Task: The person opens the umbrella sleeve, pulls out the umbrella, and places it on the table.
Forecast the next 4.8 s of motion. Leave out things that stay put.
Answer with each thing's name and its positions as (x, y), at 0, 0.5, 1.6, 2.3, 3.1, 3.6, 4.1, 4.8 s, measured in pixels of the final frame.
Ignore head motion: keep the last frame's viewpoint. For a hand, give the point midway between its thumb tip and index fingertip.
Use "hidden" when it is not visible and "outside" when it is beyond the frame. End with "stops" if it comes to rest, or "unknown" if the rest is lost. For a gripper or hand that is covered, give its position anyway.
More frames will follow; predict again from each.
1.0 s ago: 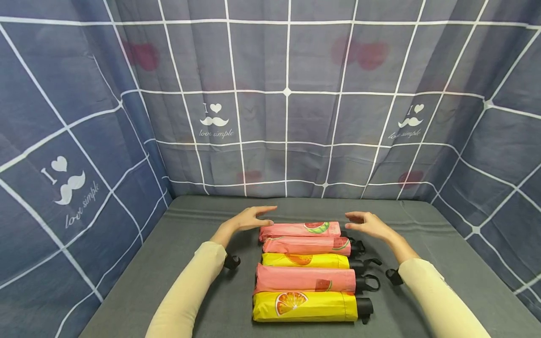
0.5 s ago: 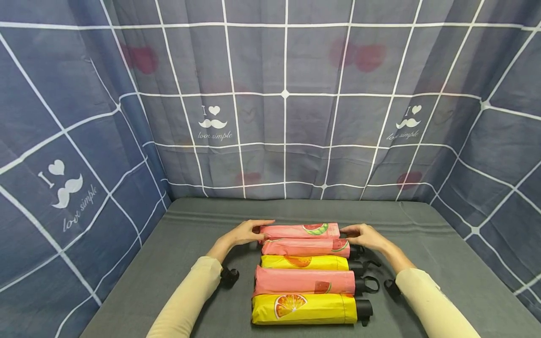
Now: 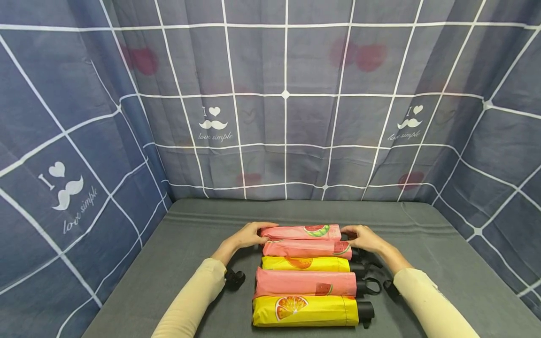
pink watermelon umbrella sleeve: (301, 232) (302, 221) (299, 212) (287, 218) (271, 219) (264, 227) (260, 229) (260, 232)
black and yellow folded umbrella: (346, 236) (349, 222) (350, 212) (349, 217) (354, 220) (357, 224) (354, 231) (356, 235)
left hand: (272, 235) (272, 222) (265, 210) (256, 217) (240, 217) (235, 222) (232, 225) (239, 215)
right hand: (339, 240) (342, 224) (354, 211) (368, 215) (395, 221) (402, 226) (397, 230) (393, 237)

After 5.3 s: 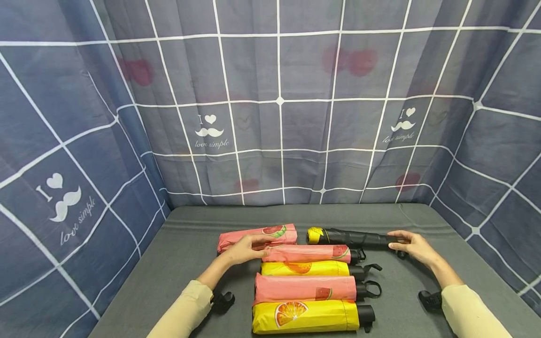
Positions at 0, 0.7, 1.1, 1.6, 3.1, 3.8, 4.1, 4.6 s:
pink watermelon umbrella sleeve: (306, 253) (307, 254) (307, 253) (306, 252) (300, 245) (298, 229) stops
black and yellow folded umbrella: (357, 253) (357, 254) (357, 254) (355, 254) (351, 254) (353, 230) (358, 226) (360, 227)
left hand: (270, 248) (283, 256) (281, 255) (280, 252) (271, 234) (265, 220) (264, 219) (271, 230)
right hand: (389, 241) (389, 242) (390, 240) (397, 232) (342, 258) (347, 233) (353, 226) (356, 227)

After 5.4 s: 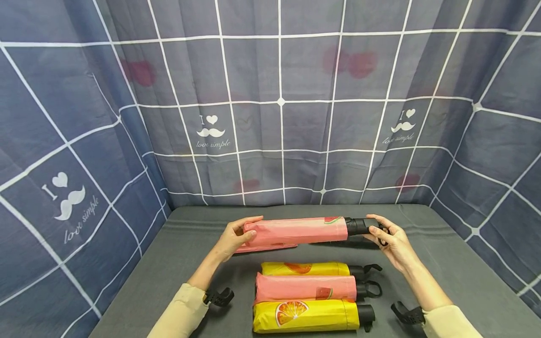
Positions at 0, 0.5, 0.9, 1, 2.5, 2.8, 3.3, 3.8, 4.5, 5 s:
pink watermelon umbrella sleeve: (295, 231) (287, 229) (280, 231) (279, 231) (258, 250) stops
black and yellow folded umbrella: (361, 226) (362, 227) (362, 228) (362, 228) (359, 237) (359, 242) (357, 248) (356, 251) stops
left hand: (256, 228) (249, 229) (243, 230) (242, 231) (224, 244) (227, 247) (224, 241) (238, 247) (264, 264) (273, 271)
right hand: (371, 225) (379, 225) (387, 227) (388, 227) (406, 240) (406, 243) (401, 246) (399, 250) (398, 254) (397, 257)

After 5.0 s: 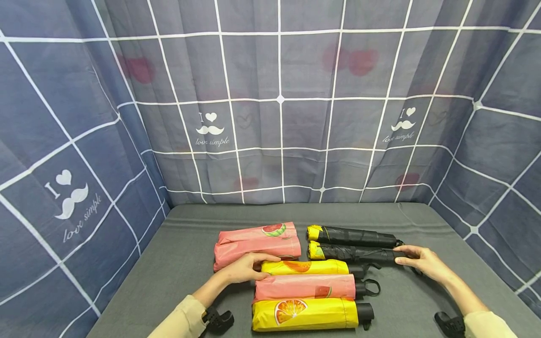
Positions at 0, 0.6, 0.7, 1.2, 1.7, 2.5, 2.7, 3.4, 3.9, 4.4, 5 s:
yellow citrus umbrella sleeve: (305, 268) (302, 267) (302, 267) (299, 262) (292, 249) (295, 251) (296, 251) (300, 246) stops
black and yellow folded umbrella: (356, 271) (354, 271) (354, 271) (351, 267) (348, 248) (353, 250) (354, 249) stops
left hand: (273, 271) (274, 269) (274, 268) (268, 259) (259, 249) (261, 248) (261, 247) (255, 246) (261, 246) (259, 249) (253, 247)
right hand: (396, 256) (398, 254) (400, 250) (392, 239) (357, 245) (348, 251) (349, 248) (358, 242) (359, 245) (361, 246) (366, 245)

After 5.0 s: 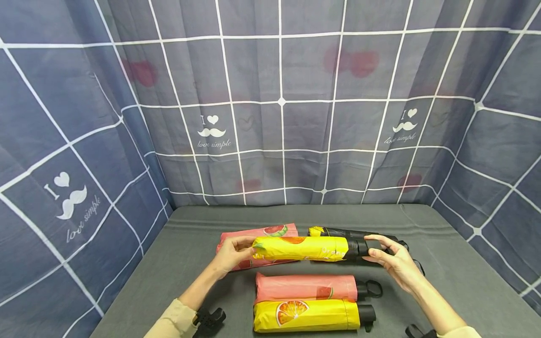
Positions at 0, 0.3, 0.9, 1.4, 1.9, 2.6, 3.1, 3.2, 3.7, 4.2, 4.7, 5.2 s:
yellow citrus umbrella sleeve: (300, 248) (295, 246) (292, 254) (285, 254) (263, 252) (249, 258) (253, 262) (253, 261) (260, 261) stops
black and yellow folded umbrella: (358, 248) (356, 246) (360, 253) (359, 254) (348, 249) (344, 256) (342, 262) (344, 262) (350, 266) stops
left hand: (255, 248) (252, 246) (261, 249) (252, 249) (234, 250) (228, 256) (232, 261) (232, 262) (231, 259) (259, 278) (274, 292) (277, 290)
right hand: (367, 246) (371, 246) (368, 248) (374, 248) (386, 249) (407, 258) (406, 263) (405, 265) (404, 270) stops

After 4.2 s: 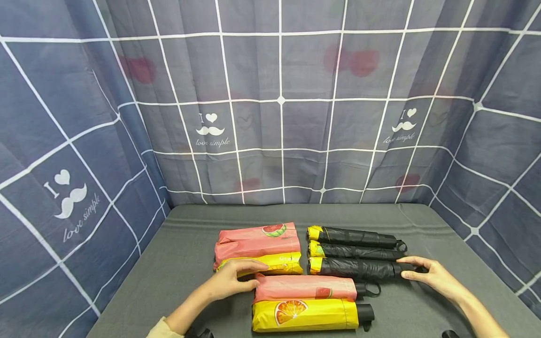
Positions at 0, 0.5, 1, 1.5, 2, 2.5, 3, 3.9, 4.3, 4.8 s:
pink watermelon umbrella sleeve: (305, 287) (305, 287) (305, 286) (306, 286) (302, 286) (291, 276) (292, 277) (296, 275) (297, 273) (289, 265)
black and yellow folded umbrella: (362, 290) (361, 289) (360, 288) (361, 287) (358, 287) (350, 272) (353, 274) (360, 270) (364, 266) (371, 262)
left hand: (258, 277) (273, 292) (277, 290) (278, 291) (273, 287) (259, 277) (260, 278) (263, 276) (261, 274) (248, 268)
right hand: (401, 269) (402, 270) (402, 271) (402, 270) (402, 270) (407, 266) (373, 258) (351, 273) (362, 266) (389, 262)

